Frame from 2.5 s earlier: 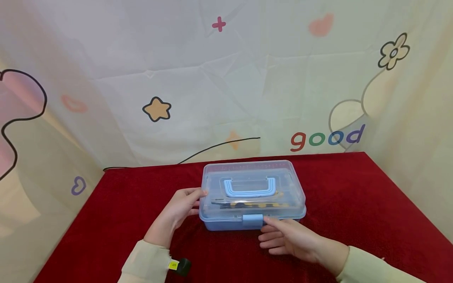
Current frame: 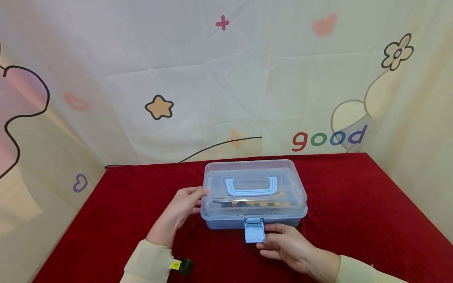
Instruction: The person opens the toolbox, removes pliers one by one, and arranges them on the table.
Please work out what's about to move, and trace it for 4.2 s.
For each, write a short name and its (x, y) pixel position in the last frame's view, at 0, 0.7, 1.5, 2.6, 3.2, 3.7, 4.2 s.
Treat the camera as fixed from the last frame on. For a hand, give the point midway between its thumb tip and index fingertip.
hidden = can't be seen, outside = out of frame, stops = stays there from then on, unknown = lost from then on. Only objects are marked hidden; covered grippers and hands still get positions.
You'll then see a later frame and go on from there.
right hand: (263, 228) (267, 226) (276, 220) (293, 180) (290, 177) (291, 185) (291, 185)

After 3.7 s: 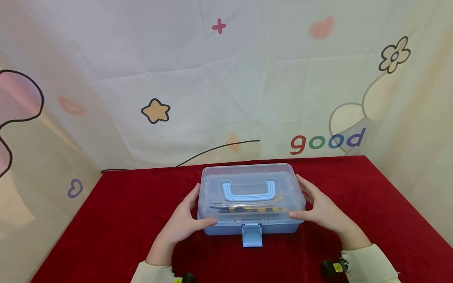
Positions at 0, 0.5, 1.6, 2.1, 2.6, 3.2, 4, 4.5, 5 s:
left hand: (212, 195) (212, 193) (210, 186) (209, 192) (206, 189) (206, 185) (205, 181) (205, 177) (205, 174)
right hand: (290, 188) (289, 189) (292, 187) (293, 185) (295, 186) (295, 182) (295, 176) (295, 172) (294, 167)

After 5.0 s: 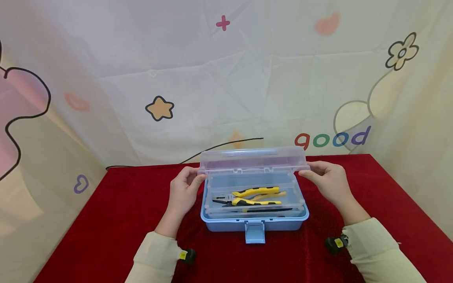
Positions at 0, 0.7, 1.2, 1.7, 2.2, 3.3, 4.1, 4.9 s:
left hand: (209, 171) (208, 165) (209, 162) (209, 157) (208, 152) (206, 151) (207, 149) (210, 153)
right hand: (298, 165) (297, 160) (297, 155) (297, 152) (295, 148) (294, 138) (297, 142) (293, 147)

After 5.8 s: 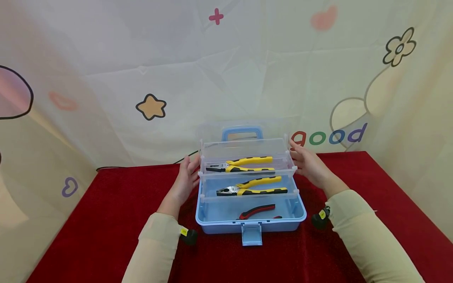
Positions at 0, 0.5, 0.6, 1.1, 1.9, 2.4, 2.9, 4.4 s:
left hand: (201, 152) (201, 152) (201, 151) (200, 151) (199, 155) (200, 156) (200, 161) (203, 168)
right hand: (288, 142) (288, 142) (287, 141) (286, 141) (285, 144) (286, 145) (282, 151) (285, 158)

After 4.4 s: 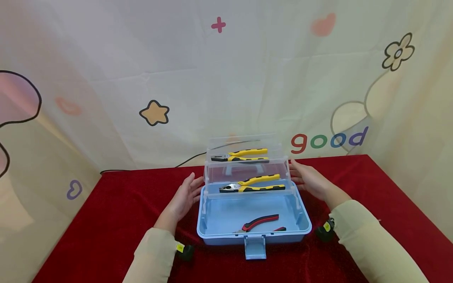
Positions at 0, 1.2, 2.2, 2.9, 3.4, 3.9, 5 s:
left hand: (205, 172) (206, 183) (207, 192) stops
right hand: (286, 161) (288, 161) (286, 149) (272, 143) (268, 143) (265, 145) (260, 144)

